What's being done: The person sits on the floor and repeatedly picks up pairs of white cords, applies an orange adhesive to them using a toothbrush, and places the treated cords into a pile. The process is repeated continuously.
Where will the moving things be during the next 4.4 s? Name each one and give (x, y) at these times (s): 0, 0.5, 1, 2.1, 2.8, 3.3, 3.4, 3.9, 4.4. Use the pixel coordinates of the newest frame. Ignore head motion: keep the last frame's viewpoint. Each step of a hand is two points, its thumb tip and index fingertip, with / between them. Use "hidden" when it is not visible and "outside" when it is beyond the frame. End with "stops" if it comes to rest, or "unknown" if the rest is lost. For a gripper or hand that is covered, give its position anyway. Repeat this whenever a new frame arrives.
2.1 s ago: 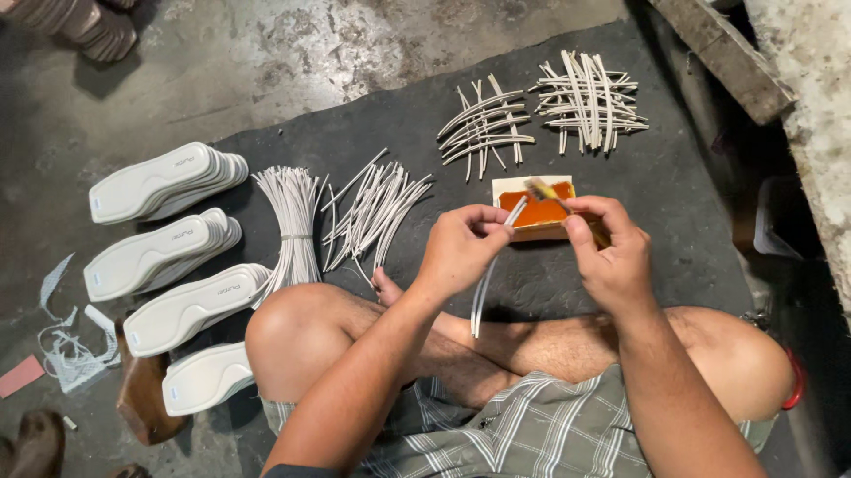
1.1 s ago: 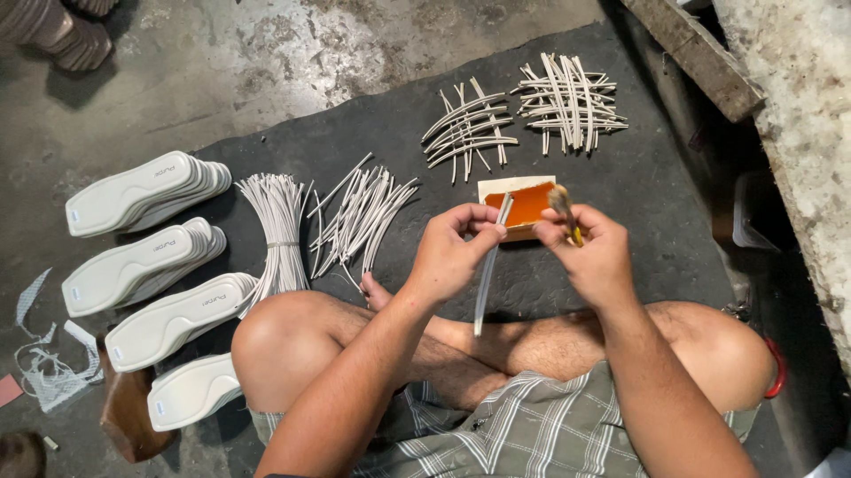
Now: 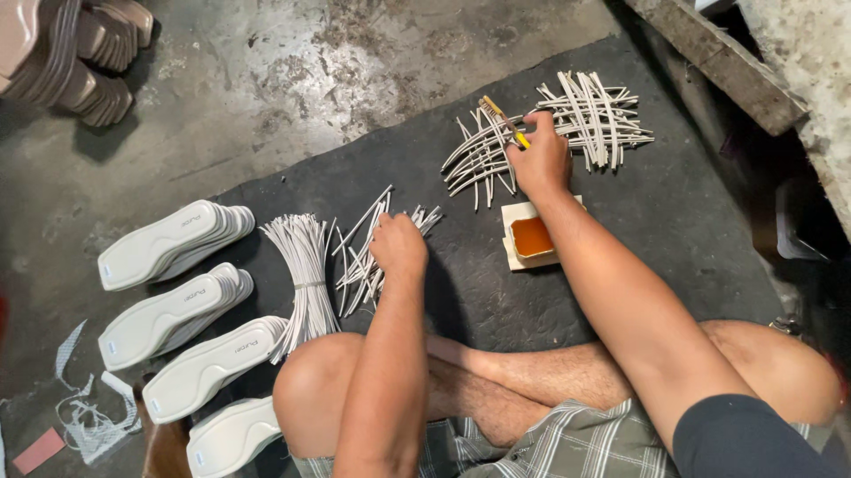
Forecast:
yellow toothbrush: (512, 129) (605, 242) (607, 262) (594, 257) (600, 239) (567, 264) (574, 259) (606, 239) (576, 262)
small bunch of white cords: (396, 236) (449, 254) (557, 339) (526, 316) (531, 321) (514, 241) (513, 240) (522, 238) (526, 271)
left hand: (403, 227)/(401, 228) (473, 248)/(462, 239) (568, 306)/(548, 290) (540, 280)/(528, 258) (541, 279)/(534, 265) (493, 211)/(480, 208) (491, 211)/(478, 209) (492, 215)/(481, 210) (547, 284)/(554, 269)
right hand: (511, 146)/(529, 122) (571, 252)/(574, 240) (572, 286)/(567, 277) (603, 261)/(600, 246) (598, 252)/(595, 243) (548, 284)/(523, 283) (552, 277)/(530, 278) (572, 259)/(563, 256) (564, 276)/(565, 271)

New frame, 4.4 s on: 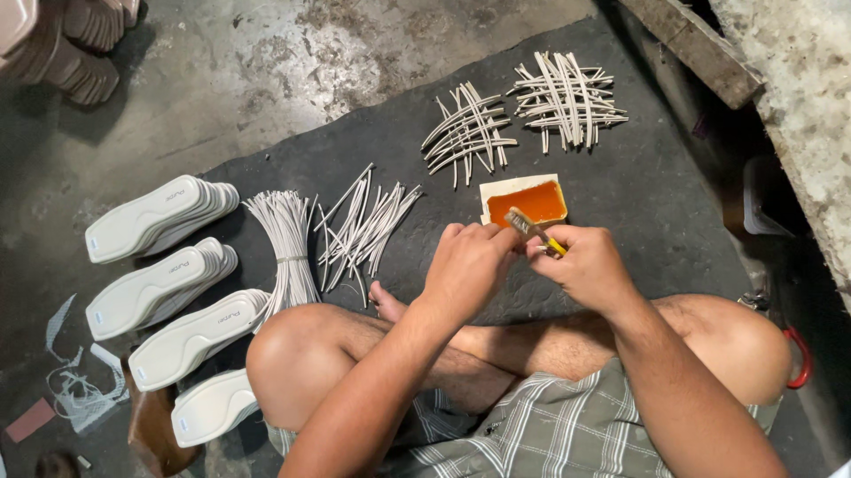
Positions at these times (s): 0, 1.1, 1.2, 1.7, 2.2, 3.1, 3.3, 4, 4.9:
yellow toothbrush: (544, 236) (556, 225) (556, 214) (602, 186) (603, 180) (580, 213) (565, 217) (565, 230) (566, 223)
small bunch of white cords: (495, 244) (481, 282) (483, 281) (465, 151) (455, 141) hidden hidden hidden hidden
small bunch of white cords: hidden hidden hidden hidden hidden (461, 231) (505, 292) (498, 310) (503, 302)
left hand: (513, 255)/(519, 240) (500, 237)/(502, 231) (502, 239)/(503, 233) (456, 125)/(451, 123) (437, 131)/(428, 125) (479, 232)/(467, 221) (519, 270)/(517, 260) (517, 276)/(513, 274) (516, 267)/(513, 262)
right hand: (532, 250)/(533, 245) (562, 228)/(562, 214) (563, 219)/(563, 207) (606, 191)/(609, 179) (605, 186)/(608, 175) (560, 224)/(558, 212) (533, 243)/(524, 236) (535, 259)/(526, 248) (535, 247)/(532, 240)

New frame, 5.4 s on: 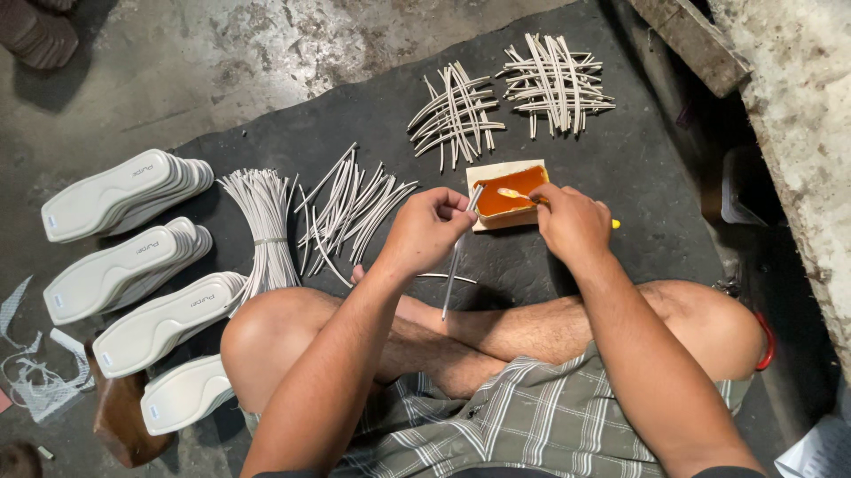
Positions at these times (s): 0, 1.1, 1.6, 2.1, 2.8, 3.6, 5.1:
yellow toothbrush: (553, 206) (539, 203) (565, 221) (532, 210) (532, 201) (536, 205) (581, 176)
small bunch of white cords: (456, 252) (466, 264) (463, 217) (467, 189) (456, 254) (455, 262) hidden
left hand: (472, 214)/(467, 209) (485, 218)/(486, 213) (457, 179)/(452, 172) (458, 167)/(451, 162) (490, 230)/(487, 221) (479, 210)/(478, 204) (401, 204)/(399, 194)
right hand: (542, 203)/(539, 190) (548, 209)/(544, 193) (555, 224)/(553, 215) (506, 230)/(503, 233) (519, 219)/(518, 212) (543, 205)/(544, 194) (584, 180)/(584, 170)

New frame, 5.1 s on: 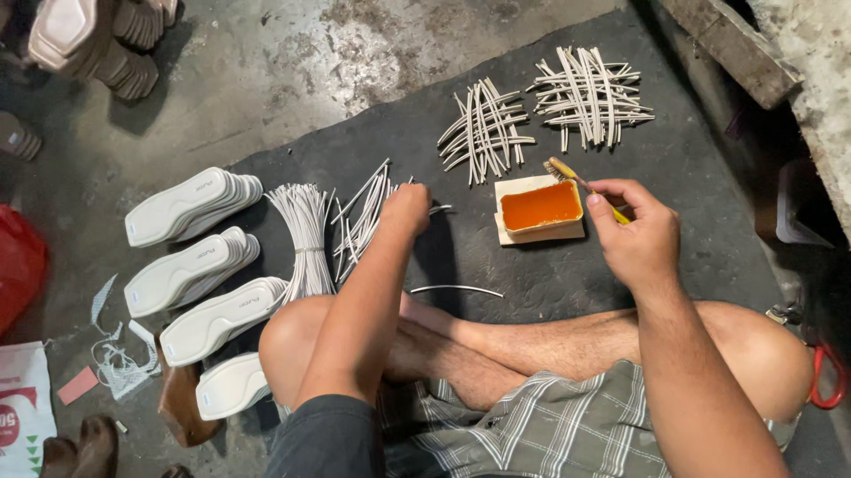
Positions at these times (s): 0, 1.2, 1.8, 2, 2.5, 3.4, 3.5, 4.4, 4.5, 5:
yellow toothbrush: (592, 191) (579, 216) (570, 222) (562, 227) (535, 222) (520, 240) (520, 242) (539, 237) (556, 229) (620, 210)
small bunch of white cords: (406, 215) (502, 293) (502, 297) (499, 298) (473, 296) (473, 223) (471, 223) (495, 245) (494, 240) (483, 246)
left hand: (421, 211)/(420, 202) (514, 267)/(513, 251) (512, 255)/(513, 250) (510, 254)/(511, 248) (491, 241)/(492, 233) (454, 188)/(452, 181) (446, 185)/(443, 178) (490, 252)/(493, 244) (490, 247)/(493, 235) (495, 280)/(491, 284)
right hand: (594, 196)/(596, 185) (538, 236)/(533, 224) (528, 241)/(523, 230) (524, 241)/(520, 226) (546, 229)/(544, 215) (498, 268)/(487, 271) (497, 268)/(487, 272) (521, 250)/(520, 254) (537, 238)/(531, 239) (588, 211)/(579, 215)

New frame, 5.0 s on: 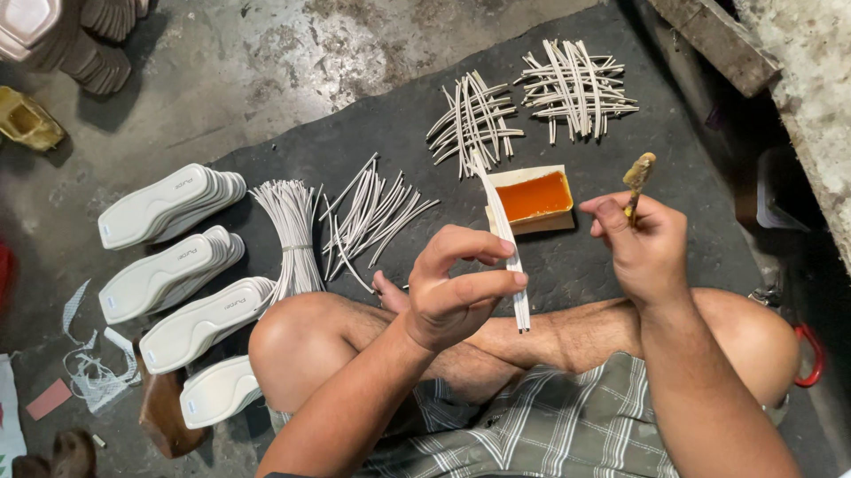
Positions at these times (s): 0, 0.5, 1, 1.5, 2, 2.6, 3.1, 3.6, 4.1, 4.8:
yellow toothbrush: (633, 202) (627, 205) (560, 223) (560, 219) (571, 226) (550, 214) (450, 126) (485, 161) (557, 210) (580, 203)
small bunch of white cords: (508, 240) (505, 248) (477, 286) (473, 284) (493, 271) (516, 237) (467, 126) hidden hidden hidden
small bunch of white cords: hidden hidden hidden hidden hidden hidden hidden (402, 225) (399, 226) (505, 270)
left hand: (519, 275)/(520, 279) (513, 282)/(515, 288) (495, 241)/(493, 237) (490, 238)/(492, 232) (503, 233)/(504, 226) (490, 224)/(474, 202) (402, 209)/(399, 208) (408, 209)/(405, 209) (407, 212)/(406, 209) (517, 252)/(512, 235)
right hand: (601, 204)/(590, 208) (593, 208)/(586, 205) (566, 227)/(564, 213) (569, 223)/(569, 212) (542, 233)/(546, 208) (516, 235)/(528, 205) (455, 142)/(469, 110) (478, 172)/(486, 151) (537, 216)/(541, 205) (538, 233)/(530, 228)

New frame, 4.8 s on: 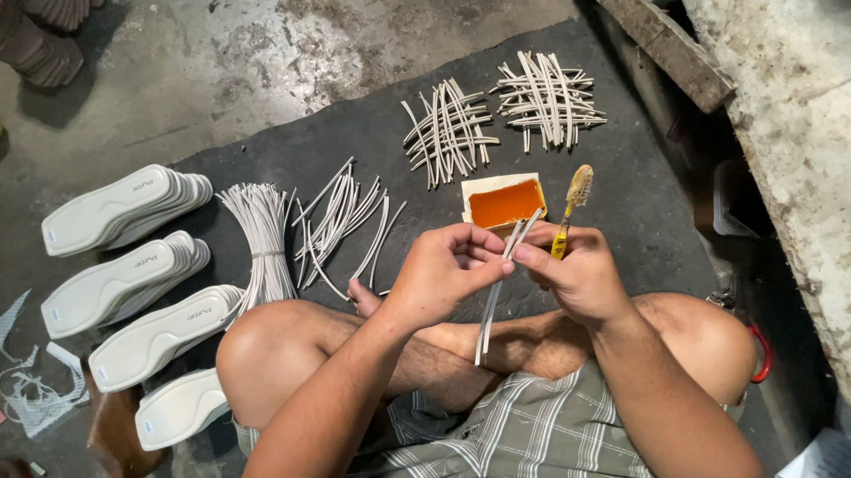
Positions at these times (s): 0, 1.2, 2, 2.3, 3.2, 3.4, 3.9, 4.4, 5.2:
yellow toothbrush: (566, 219) (538, 227) (513, 250) (524, 238) (540, 227) (533, 228) (560, 204) (614, 190) (603, 183)
small bunch of white cords: (495, 285) (467, 303) (457, 225) (458, 210) (456, 294) (449, 292) (462, 280) (466, 129) hidden
left hand: (507, 268)/(501, 251) (488, 260)/(489, 242) (446, 200)/(439, 188) (455, 213)/(448, 210) (482, 248)/(483, 241) (482, 242)/(484, 235) (483, 242)/(486, 236) (486, 141)/(489, 139) (390, 227)/(381, 215)
right hand: (526, 248)/(517, 244) (549, 234)/(550, 223) (497, 267)/(485, 270) (501, 260)/(493, 265) (547, 234)/(543, 216) (542, 237)/(539, 219) (567, 214)/(565, 196) (616, 198)/(613, 184) (604, 194)/(602, 181)

